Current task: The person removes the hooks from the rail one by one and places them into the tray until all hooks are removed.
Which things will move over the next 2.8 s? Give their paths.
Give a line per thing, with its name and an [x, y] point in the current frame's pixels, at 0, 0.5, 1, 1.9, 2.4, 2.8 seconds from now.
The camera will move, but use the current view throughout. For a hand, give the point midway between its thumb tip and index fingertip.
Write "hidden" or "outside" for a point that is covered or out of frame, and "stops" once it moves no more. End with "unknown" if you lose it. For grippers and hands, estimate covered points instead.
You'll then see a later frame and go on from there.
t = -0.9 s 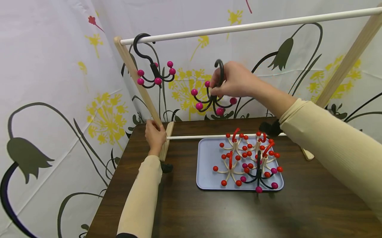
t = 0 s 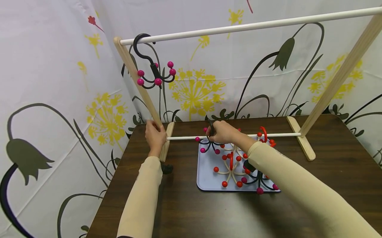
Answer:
black hook with pink ball tips: [211, 139] [214, 144] stops
right hand: [201, 137] [204, 141] [204, 142] [202, 118] [152, 84] [151, 72]

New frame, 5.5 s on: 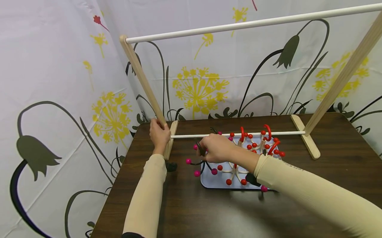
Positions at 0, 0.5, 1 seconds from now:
black hook with pink ball tips: [203, 160] [207, 163] [210, 164]
right hand: [193, 157] [197, 160] [202, 162]

